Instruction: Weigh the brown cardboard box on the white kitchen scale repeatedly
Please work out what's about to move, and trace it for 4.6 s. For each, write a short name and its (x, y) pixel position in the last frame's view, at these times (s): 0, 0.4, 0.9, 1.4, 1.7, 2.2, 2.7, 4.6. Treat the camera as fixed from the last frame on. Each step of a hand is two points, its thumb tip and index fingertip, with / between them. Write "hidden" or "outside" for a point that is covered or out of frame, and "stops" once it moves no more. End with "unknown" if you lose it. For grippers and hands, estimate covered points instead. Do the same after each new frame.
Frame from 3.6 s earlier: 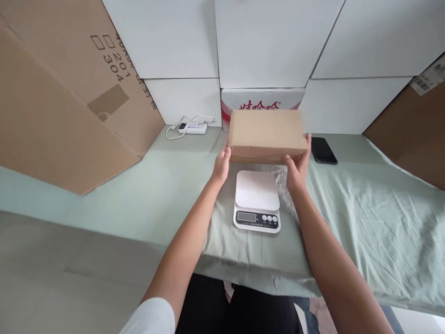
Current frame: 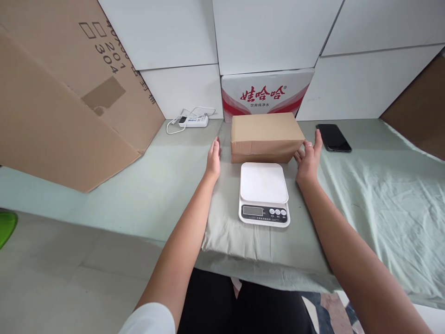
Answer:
small brown cardboard box: (266, 136) (266, 136) (273, 127) (280, 162) (279, 163) (279, 162) (272, 133) (267, 137)
left hand: (214, 139)/(218, 135) (220, 140)/(224, 136) (233, 142)/(239, 131) (221, 182)/(235, 165) (218, 185)/(231, 168) (222, 185)/(233, 167) (231, 139)/(238, 135) (226, 139)/(236, 139)
right hand: (306, 144)/(315, 132) (301, 144)/(306, 131) (298, 149)/(316, 120) (315, 191)/(331, 162) (316, 189)/(328, 160) (324, 188)/(331, 157) (301, 143)/(309, 121) unknown

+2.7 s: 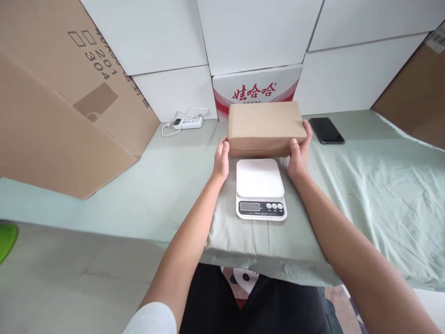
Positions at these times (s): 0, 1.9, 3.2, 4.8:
left hand: (224, 136)/(232, 133) (220, 137)/(231, 137) (220, 159)/(225, 145) (211, 138)/(216, 136)

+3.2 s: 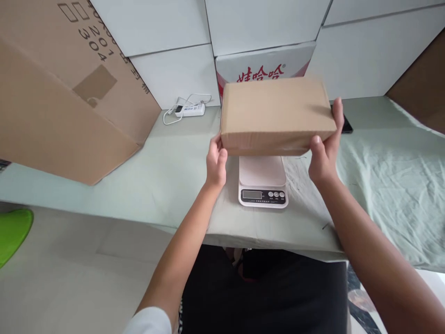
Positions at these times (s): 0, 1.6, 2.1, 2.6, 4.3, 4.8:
small brown cardboard box: (275, 115) (265, 121) (265, 121) (264, 121) (274, 121) (263, 121)
left hand: (223, 146)/(228, 133) (213, 126)/(218, 124) (215, 128)/(222, 126) (226, 129)/(234, 127) (221, 146)/(228, 138) (231, 126)/(238, 126)
right hand: (310, 141)/(326, 101) (298, 132)/(312, 107) unknown

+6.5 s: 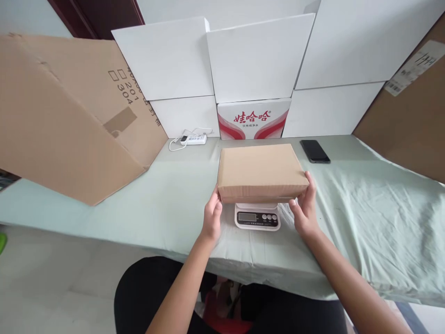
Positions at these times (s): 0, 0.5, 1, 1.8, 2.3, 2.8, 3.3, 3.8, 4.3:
small brown cardboard box: (261, 173) (261, 176) (262, 174) (256, 153) (256, 153) (256, 153) (257, 151) (256, 152) (259, 143)
left hand: (218, 199)/(224, 181) (220, 199)/(223, 180) (220, 197)/(225, 179) (226, 160)/(231, 156) (219, 158)/(221, 154) (219, 158)/(222, 154) (223, 160)/(229, 156) (224, 161)/(231, 156) (222, 166)/(228, 153)

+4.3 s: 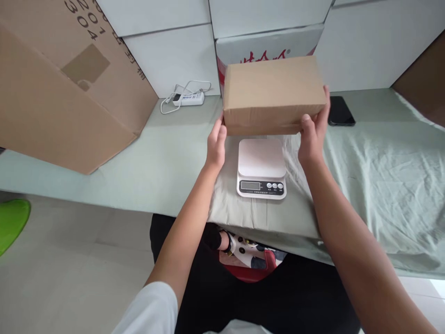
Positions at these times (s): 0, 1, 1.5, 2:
small brown cardboard box: (273, 95) (277, 134) (278, 134) (273, 84)
left hand: (224, 127)/(231, 112) (218, 164)/(224, 142) (220, 167)/(228, 143) (226, 114)/(231, 105)
right hand: (301, 119)/(315, 87) (317, 157)/(339, 126) (315, 157)/(330, 128) (303, 104)/(315, 75)

